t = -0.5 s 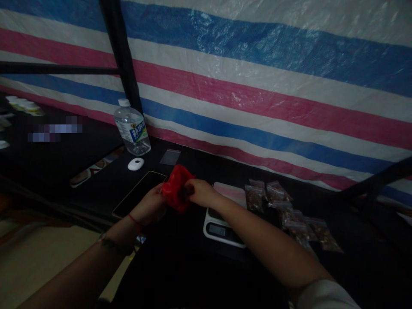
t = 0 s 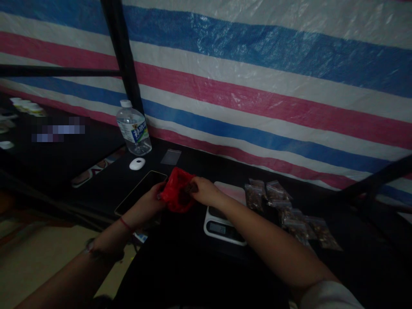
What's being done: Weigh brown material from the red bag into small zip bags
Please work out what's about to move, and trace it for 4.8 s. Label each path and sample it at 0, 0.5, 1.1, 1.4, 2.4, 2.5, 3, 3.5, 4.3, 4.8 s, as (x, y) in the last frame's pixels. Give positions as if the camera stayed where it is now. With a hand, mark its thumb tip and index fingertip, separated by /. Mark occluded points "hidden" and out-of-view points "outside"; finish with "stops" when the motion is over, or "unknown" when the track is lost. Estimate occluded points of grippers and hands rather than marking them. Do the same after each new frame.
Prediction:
red plastic bag: (178, 190) (180, 193) (182, 196) (181, 194) (170, 195) stops
small clear plastic cup: (191, 188) (194, 194) (191, 201) (190, 199) (190, 193) (187, 197) (186, 204) (184, 206) (183, 202) (181, 203)
small clear zip bag: (159, 197) (162, 197) (166, 197) (168, 197) (148, 201) hidden hidden hidden hidden hidden
right hand: (192, 194)/(189, 188) (197, 197)/(193, 196) (190, 207)/(185, 204) (188, 209)/(184, 201) (190, 205)/(186, 193) (188, 207)/(184, 195) (187, 209)/(183, 207) (184, 214)/(180, 209) (183, 213)/(179, 201) (179, 214)/(176, 207)

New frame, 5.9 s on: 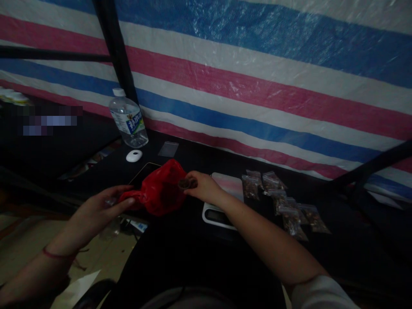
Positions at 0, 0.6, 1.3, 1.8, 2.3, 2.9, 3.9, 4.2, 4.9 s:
red plastic bag: (161, 189) (172, 183) (167, 187) stops
small clear plastic cup: (187, 184) (229, 187) (230, 193) (230, 193) (230, 193) (230, 193) (218, 206) (208, 216) (208, 204)
small clear zip bag: (113, 201) (131, 202) (211, 250) (226, 225) (227, 223) (214, 242) (200, 211) (199, 213) (186, 207)
left hand: (137, 200)/(135, 190) (152, 198)/(151, 191) (211, 242)/(224, 208) (220, 242)/(215, 199) (213, 226)/(209, 195) (219, 265)/(224, 230) (210, 223)/(206, 198) (210, 225)/(205, 199) (196, 212)/(194, 190)
right hand: (185, 193)/(184, 182) (229, 192)/(231, 181) (217, 249)/(210, 245) (244, 232)/(233, 231) (242, 235)/(235, 227) (215, 252)/(212, 241) (215, 218)/(214, 196) (210, 227)/(205, 214) (213, 216)/(204, 193)

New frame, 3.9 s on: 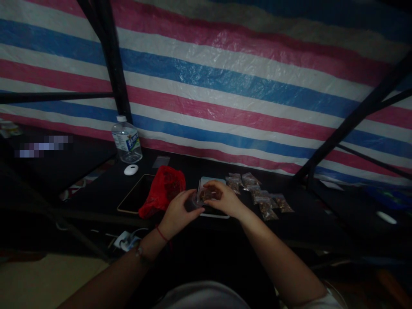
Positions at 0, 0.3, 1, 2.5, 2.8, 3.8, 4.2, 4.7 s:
red plastic bag: (164, 190) (164, 190) (164, 190) (170, 188) (173, 190) (168, 194) stops
small clear plastic cup: (207, 194) (199, 197) (199, 189) (180, 176) (183, 177) (184, 187) (180, 194) (176, 195)
small clear zip bag: (194, 202) (193, 202) (184, 196) (160, 171) (147, 167) hidden hidden hidden
left hand: (202, 209)/(197, 192) (202, 208)/(197, 191) (191, 197)/(188, 184) (167, 177)/(167, 175) (160, 171)/(152, 170) (145, 210)/(157, 204) (157, 216)/(176, 206) (158, 220)/(170, 216)
right hand: (205, 203)/(203, 188) (202, 204)/(197, 196) (203, 197)/(196, 182) (181, 183)/(177, 180) (186, 185)/(181, 180) (188, 193)/(183, 188) (184, 202)/(178, 199) (178, 203)/(174, 200)

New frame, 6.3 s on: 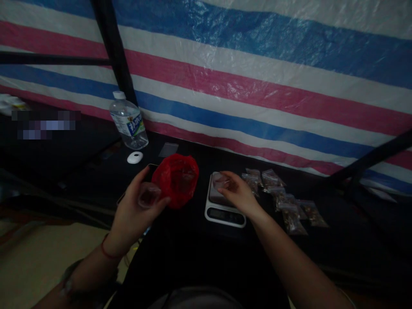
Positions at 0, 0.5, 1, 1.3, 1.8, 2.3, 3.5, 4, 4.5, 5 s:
small clear plastic cup: (220, 182) (238, 188) (234, 192) (235, 190) (236, 187) (213, 212) (236, 196) (240, 199) stops
small clear zip bag: (148, 196) (183, 203) (178, 211) (181, 214) (193, 217) (196, 215) (201, 235) (238, 228) (229, 219) (226, 222)
left hand: (168, 197)/(149, 169) (196, 200)/(192, 193) (194, 214)/(187, 202) (197, 220)/(191, 205) (206, 225)/(203, 202) (210, 224)/(206, 206) (209, 239)/(220, 219) (241, 243)/(241, 227) (228, 235)/(227, 220) (217, 213)/(215, 211)
right hand: (218, 189)/(219, 174) (234, 190)/(239, 178) (201, 213)/(204, 216) (218, 192)/(216, 192) (232, 187)/(234, 176) (213, 217)/(212, 197) (233, 198)/(234, 177) (256, 219)/(256, 218) (241, 211)/(239, 216) (235, 215)/(234, 213)

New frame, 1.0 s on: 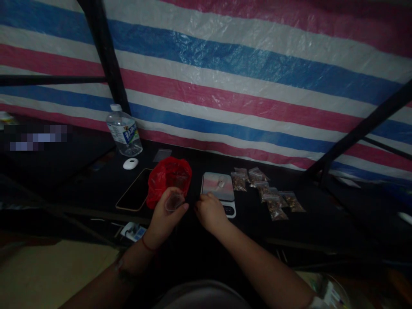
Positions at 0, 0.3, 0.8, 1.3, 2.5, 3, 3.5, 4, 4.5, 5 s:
small clear plastic cup: (220, 184) (222, 183) (224, 181) (203, 197) (223, 186) (226, 188) stops
small clear zip bag: (174, 203) (176, 205) (188, 209) (190, 208) (194, 218) (225, 211) (218, 207) (216, 210) (215, 208) (214, 218)
left hand: (188, 204)/(182, 195) (191, 208)/(185, 198) (199, 213)/(196, 195) (202, 214)/(199, 200) (200, 219)/(210, 206) (227, 222)/(228, 212) (217, 219)/(217, 209) (208, 203)/(206, 202) (207, 203)/(206, 202) (212, 211)/(212, 211)
right hand: (195, 208)/(197, 211) (209, 188)/(207, 188) (221, 183)/(223, 174) (204, 205)/(203, 189) (221, 190)/(221, 172) (237, 201)/(238, 201) (227, 199)/(226, 203) (223, 202)/(222, 202) (219, 204)/(217, 204) (215, 210)/(213, 212)

